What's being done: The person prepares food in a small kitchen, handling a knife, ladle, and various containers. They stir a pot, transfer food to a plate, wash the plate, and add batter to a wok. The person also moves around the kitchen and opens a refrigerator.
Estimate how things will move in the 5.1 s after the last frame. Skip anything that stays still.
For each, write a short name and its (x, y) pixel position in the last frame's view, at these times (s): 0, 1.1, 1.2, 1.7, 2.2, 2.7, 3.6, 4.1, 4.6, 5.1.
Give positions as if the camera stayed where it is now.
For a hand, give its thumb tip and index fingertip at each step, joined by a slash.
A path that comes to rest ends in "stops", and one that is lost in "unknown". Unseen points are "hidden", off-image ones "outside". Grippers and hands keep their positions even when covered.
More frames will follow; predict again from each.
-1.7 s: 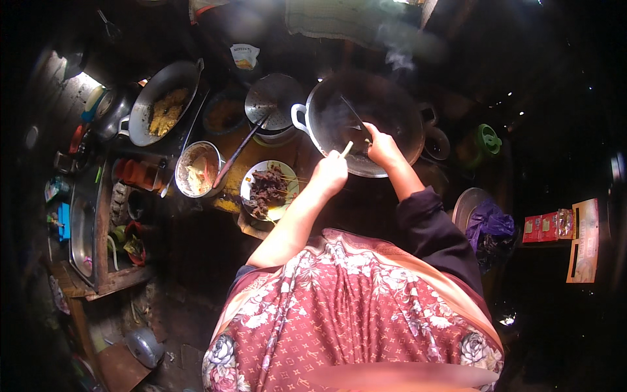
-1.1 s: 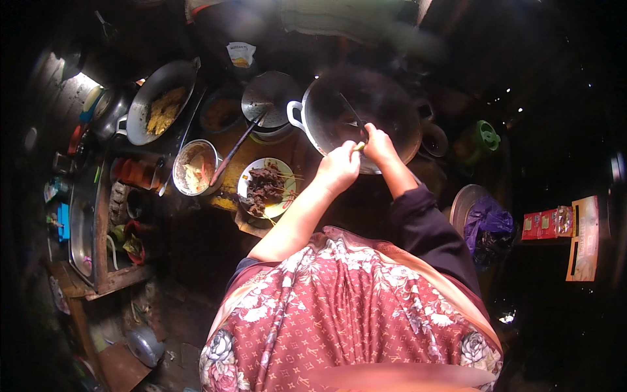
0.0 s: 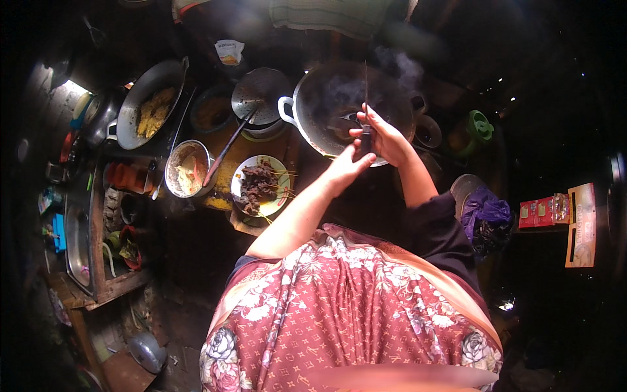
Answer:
long metal spatula: hidden (388, 167) (377, 160) (382, 133) (375, 129) (386, 139) (392, 143) (402, 141) (401, 154) (405, 150)
pale plate with yellow sauce: (261, 185) (261, 185) (261, 185) (261, 185) (261, 185) (261, 185) (255, 189) (287, 130) (328, 113) (323, 106)
bunch of meat skewers: (260, 184) (260, 184) (260, 184) (260, 184) (260, 184) (260, 184) (257, 187) (287, 127) (332, 134) (365, 141)
left hand: (369, 155)/(358, 139) (345, 234)/(345, 225) (349, 232)/(351, 223) (343, 219)/(350, 207) (275, 250)/(278, 246) (262, 224)/(258, 219) (250, 215)/(251, 215) (262, 143)/(268, 137) (313, 106)/(311, 109) (300, 109)/(298, 107)
right hand: (371, 121)/(368, 109) (450, 203)/(443, 194) (419, 191)/(416, 181) (414, 164)/(411, 153) (412, 155)/(407, 143) (428, 162)/(423, 150) (433, 180)/(430, 168) (453, 201)/(448, 186) (434, 211)/(426, 199) (438, 210)/(436, 193)

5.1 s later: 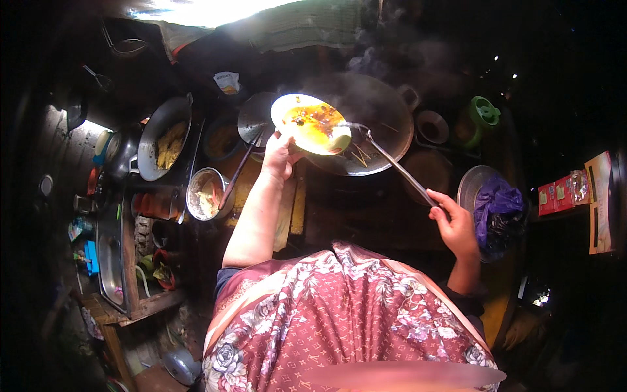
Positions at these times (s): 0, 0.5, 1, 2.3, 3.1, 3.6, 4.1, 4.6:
long metal spatula: (385, 155) (390, 148) (400, 145) (401, 125) (396, 133) (418, 111) stops
pale plate with yellow sauce: (311, 124) (330, 140) (326, 131) (320, 109) (260, 152) (214, 352) outside (183, 388)
left hand: (291, 131)/(292, 128) (321, 145)/(315, 137) (297, 124)/(301, 124) (295, 97)/(296, 98) (240, 186)/(245, 172) (238, 362)/(234, 354) outside outside
right hand: (435, 210)/(431, 192) (431, 196)/(428, 181) (450, 182)/(445, 167) (457, 155)/(449, 141) (424, 169)/(419, 152) (314, 240)/(305, 233) (251, 302)/(245, 299) (175, 274)/(173, 272)

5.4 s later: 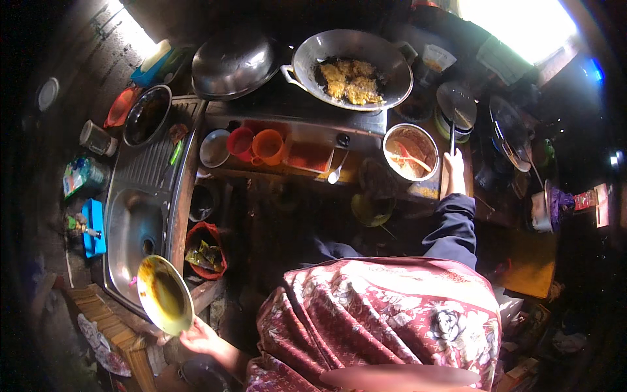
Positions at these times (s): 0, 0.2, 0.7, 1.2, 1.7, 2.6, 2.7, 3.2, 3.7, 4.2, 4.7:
pale plate with yellow sauce: (165, 295) (151, 251) (165, 183) (164, 185) (158, 193) (133, 267) (134, 266) (138, 254) (140, 248) (158, 248) (159, 256)
round perforated skimmer: (455, 118) (452, 111) (409, 49) (390, 60) (339, 75) hidden hidden hidden hidden hidden hidden
clump of golden fritters: (351, 82) (351, 82) (351, 82) (351, 82) (326, 60) hidden hidden hidden hidden hidden hidden
green tap handle: (72, 222) (72, 222) (72, 222) (72, 222) (72, 222) (72, 222) (72, 222) (74, 265) (77, 259) (81, 250) (86, 245)
left hand: (181, 331)/(172, 317) (162, 288)/(154, 275) (164, 218)/(162, 207) (162, 215)/(160, 205) (160, 222)/(157, 214) (146, 284)/(143, 282) (147, 281)/(143, 280) (149, 270)/(146, 268) (150, 264)/(147, 262) (168, 261)/(165, 263) (171, 270)/(171, 270)
right hand: (445, 151)/(454, 147) (448, 139)/(449, 146) (443, 104)/(444, 93) (431, 44)/(430, 46) (376, 101)/(371, 102) (116, 217)/(105, 213) (96, 233)/(86, 224) (78, 253)/(87, 243) (84, 251)/(80, 246) (90, 242)/(82, 244) (90, 236)/(82, 244)

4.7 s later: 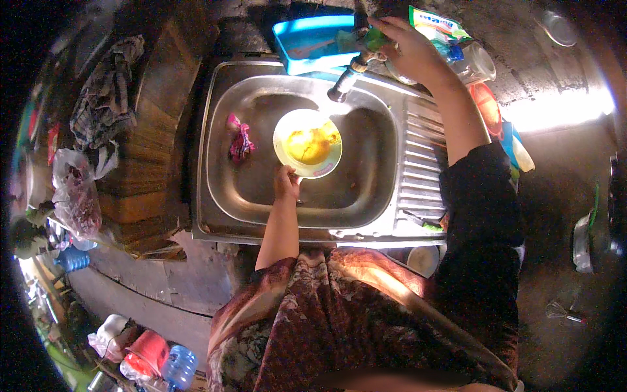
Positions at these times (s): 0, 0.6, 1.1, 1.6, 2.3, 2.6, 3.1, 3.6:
pale plate with yellow sauce: (308, 143) (306, 140) (307, 142) (316, 137) (443, 294) (444, 352) outside outside
green tap handle: (375, 38) (374, 41) (394, 48) (416, 56) stops
left hand: (289, 168)/(288, 164) (287, 166)/(286, 164) (285, 164)/(289, 154) (286, 154)/(290, 154) (415, 309)/(422, 288) (428, 360)/(435, 350) outside outside
right hand: (383, 46)/(369, 18) (382, 46)/(370, 20) (366, 59)/(369, 55) (362, 277)/(363, 269) outside outside outside outside

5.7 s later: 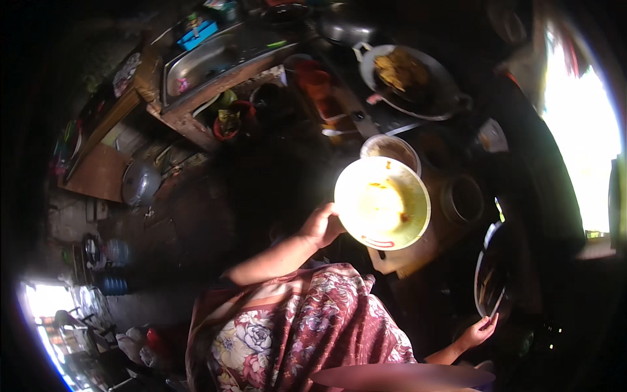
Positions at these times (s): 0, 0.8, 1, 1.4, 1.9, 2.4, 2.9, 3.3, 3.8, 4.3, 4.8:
pale plate with yellow sauce: (382, 203) (193, 114) (193, 101) (194, 79) (201, 84) (201, 72) stops
round perforated skimmer: (402, 94) (402, 94) (393, 91) (376, 72) (383, 75) (408, 69) (405, 68) (403, 73) (441, 80) (433, 74) (448, 78)
clump of golden fritters: (402, 73) (402, 73) (402, 73) (402, 73) (395, 63) (392, 51) (371, 54) (383, 54) stops
left hand: (346, 212)/(359, 210) (185, 133)/(189, 130) (187, 118)/(189, 116) (188, 89)/(190, 89) (200, 81)/(199, 83) (212, 76)/(205, 74) (298, 138)/(305, 131) (286, 148)/(293, 140) (296, 149)/(302, 143) (345, 173)/(354, 171) (328, 177)/(333, 175)
right hand: (486, 320)/(495, 316) (402, 131)/(407, 134) (411, 121)/(403, 120) (380, 102)/(385, 99) (381, 107)/(379, 109) (386, 119)/(400, 116) (406, 131)/(417, 118) (405, 136)/(416, 119) (436, 138)/(449, 127) (455, 126)/(462, 112) (469, 145)/(478, 127)

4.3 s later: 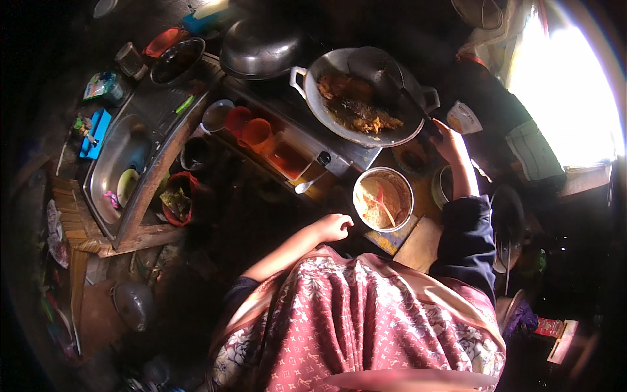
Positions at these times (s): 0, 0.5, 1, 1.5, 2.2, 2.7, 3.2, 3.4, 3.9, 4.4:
round perforated skimmer: (390, 81) (418, 93) (392, 111) (383, 83) (416, 98) (373, 119) (361, 105) (367, 101) (368, 107) (372, 115)
clump of golden fritters: (355, 103) (355, 103) (355, 103) (355, 103) (355, 103) (338, 84) (346, 70) (350, 66) (351, 73) (362, 82)
left hand: (344, 231)/(350, 223) (327, 238)/(329, 232) (283, 246)/(283, 239) (272, 232)/(273, 225) (255, 223)/(257, 215) (251, 214)/(254, 207) (252, 216)/(254, 211) (250, 220)/(251, 215) (250, 221)/(250, 215) (249, 225)/(249, 219)
right hand: (433, 139)/(435, 119) (459, 167)/(463, 145) (430, 185)/(433, 166) (429, 134)/(424, 112) (460, 104)/(460, 100) (408, 160)/(405, 160) (374, 148)/(374, 148) (384, 148)/(382, 146) (390, 167)/(387, 162) (386, 177)/(387, 176)

